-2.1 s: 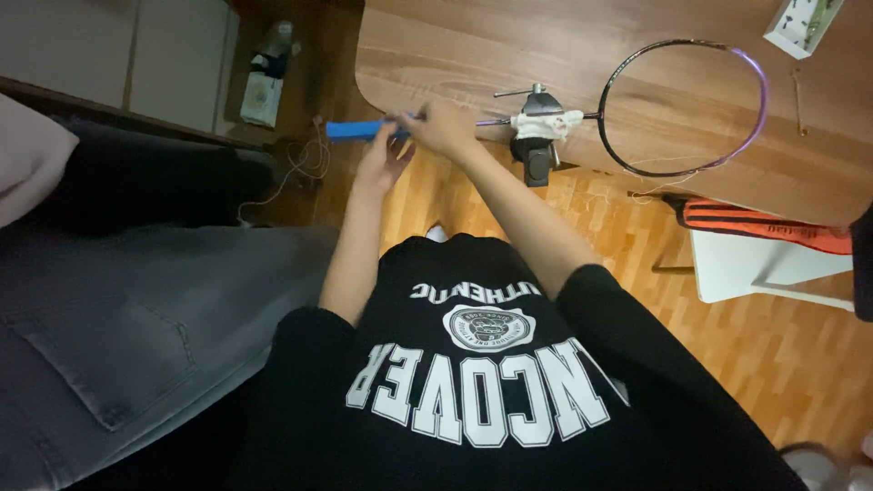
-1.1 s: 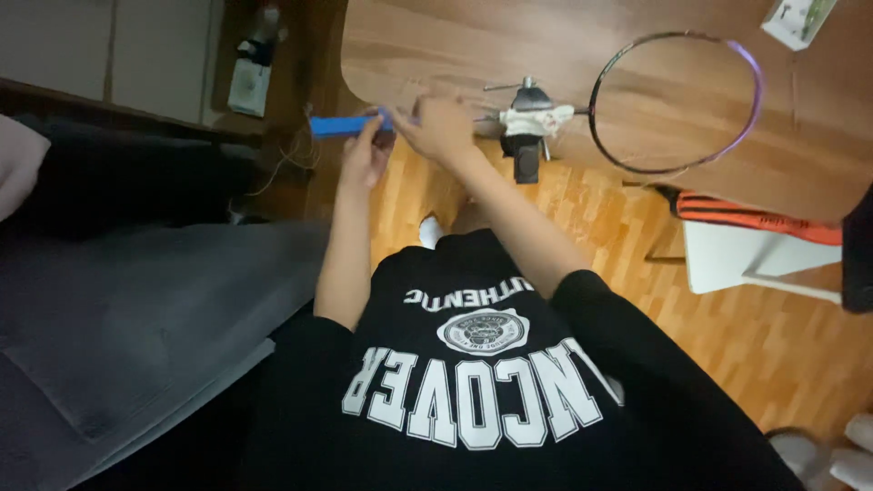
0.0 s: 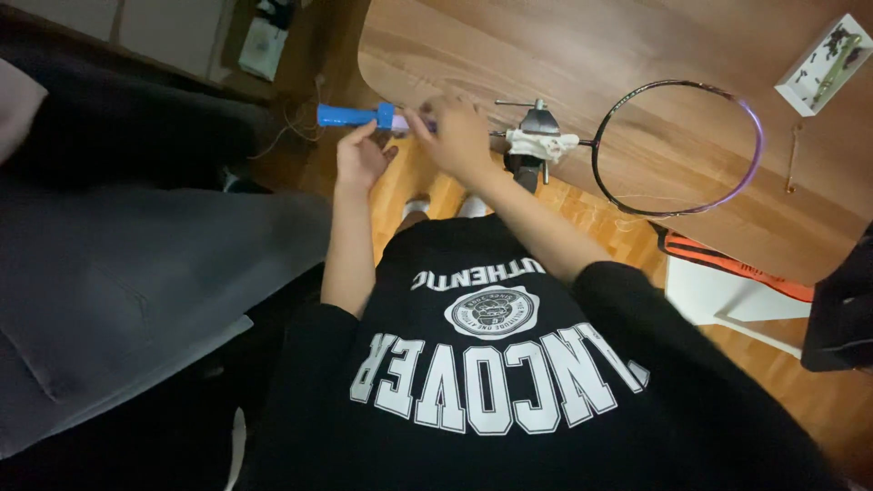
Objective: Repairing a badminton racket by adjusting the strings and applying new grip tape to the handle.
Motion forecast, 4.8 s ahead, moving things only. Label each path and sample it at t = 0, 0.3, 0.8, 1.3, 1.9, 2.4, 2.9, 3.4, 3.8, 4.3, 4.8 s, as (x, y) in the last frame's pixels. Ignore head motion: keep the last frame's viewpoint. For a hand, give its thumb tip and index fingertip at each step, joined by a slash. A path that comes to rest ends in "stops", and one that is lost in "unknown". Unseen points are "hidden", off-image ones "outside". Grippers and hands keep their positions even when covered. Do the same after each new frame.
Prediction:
blue grip tape: (379, 117) (376, 114) (443, 151) (398, 119) (423, 136) (394, 117) (389, 93) (442, 158) (377, 98) (382, 94) (388, 84)
left hand: (370, 119)/(379, 111) (354, 108)/(382, 114) (381, 111)/(381, 113) (379, 112)/(378, 109) (379, 113)/(385, 114) (376, 108)/(384, 110) (370, 102)/(372, 101) (363, 94)/(362, 101) (365, 95)/(368, 83) stops
right hand: (404, 122)/(423, 118) (390, 107)/(400, 104) (526, 242)/(531, 242) (422, 118)/(438, 107) (478, 200)/(468, 190) (429, 155)/(427, 143) (386, 111)/(390, 99) (515, 231)/(518, 230) (476, 204)/(484, 200) (369, 103)/(398, 93) (382, 48)/(404, 2)

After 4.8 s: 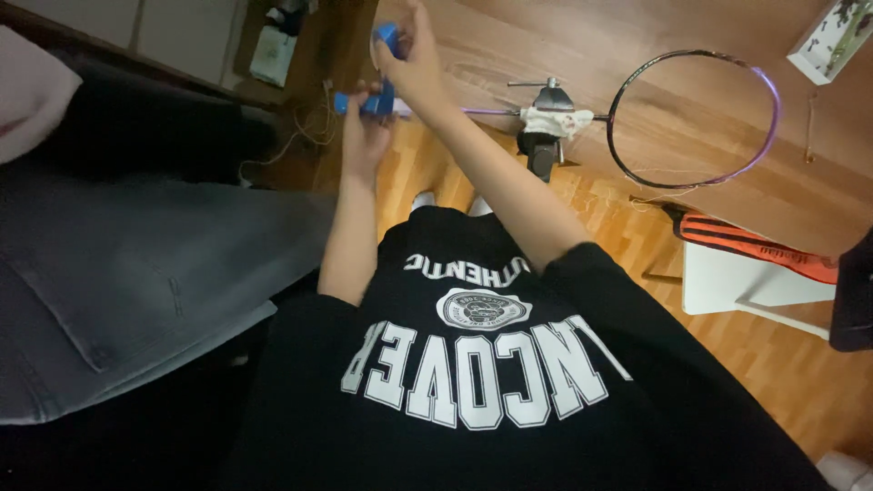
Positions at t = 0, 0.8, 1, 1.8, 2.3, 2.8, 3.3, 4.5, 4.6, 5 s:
blue grip tape: (386, 85) (445, 171) (432, 157) (440, 130) (461, 173) (425, 143) (383, 125) (535, 185) (565, 204) (474, 192)
left hand: (360, 96)/(361, 85) (366, 102)/(369, 106) (370, 101)/(372, 92) (436, 203)/(449, 193) (364, 127)/(376, 124) (342, 96)/(363, 99) (380, 117)/(380, 112) (478, 216)/(484, 225) (441, 198)/(444, 205) (366, 129)/(373, 122)
right hand: (380, 47)/(401, 2) (455, 226)/(456, 221) (457, 221)/(460, 204) (437, 143)/(425, 143) (474, 211)/(474, 212) (541, 267)/(537, 265) (396, 161)/(396, 154) (506, 223)/(486, 221) (546, 244)/(529, 255) (547, 255)/(541, 269)

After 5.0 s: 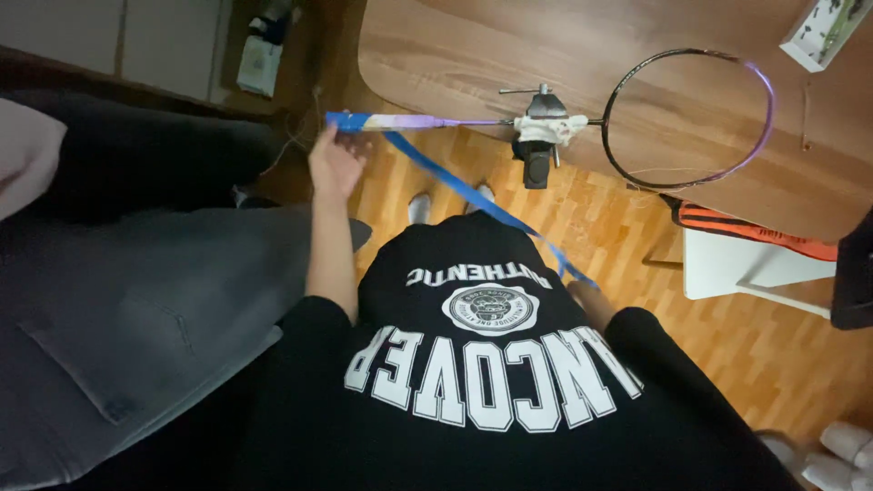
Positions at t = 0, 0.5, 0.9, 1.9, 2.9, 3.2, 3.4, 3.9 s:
blue grip tape: (457, 185) (397, 160) (391, 181) (347, 111) (365, 143) (379, 168) (315, 167) (325, 267)
left hand: (337, 130)/(345, 122) (367, 118)/(366, 86) (455, 245)/(461, 239) (280, 59)/(297, 53) (333, 290)/(336, 290) (351, 269)/(358, 268) (330, 236)/(355, 234) (351, 317)/(360, 289)
right hand: (535, 245)/(530, 260) (461, 199)/(455, 187) (430, 144)/(399, 153) (551, 258)/(552, 260) (536, 236)/(542, 227) (407, 187)/(404, 167) (325, 232)/(313, 225) (368, 327)/(358, 311)

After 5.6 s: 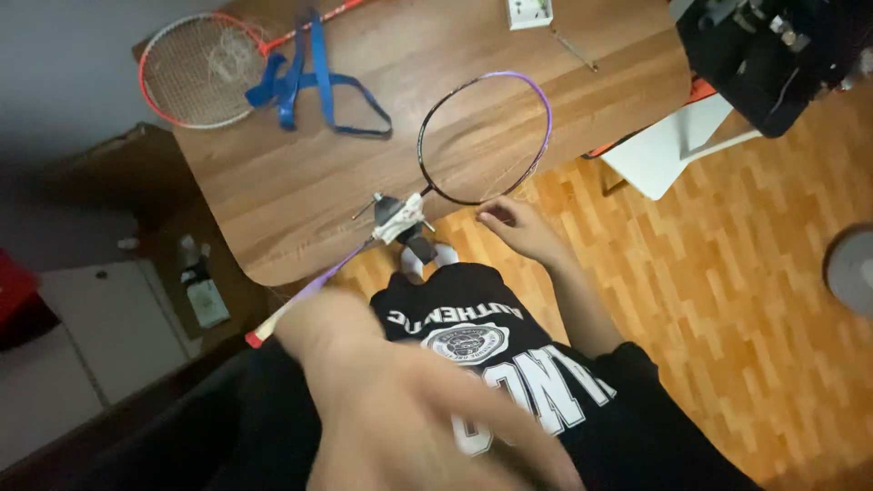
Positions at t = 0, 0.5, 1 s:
right hand: (482, 218)/(478, 214) (427, 231)/(425, 227) (426, 250)/(425, 249)

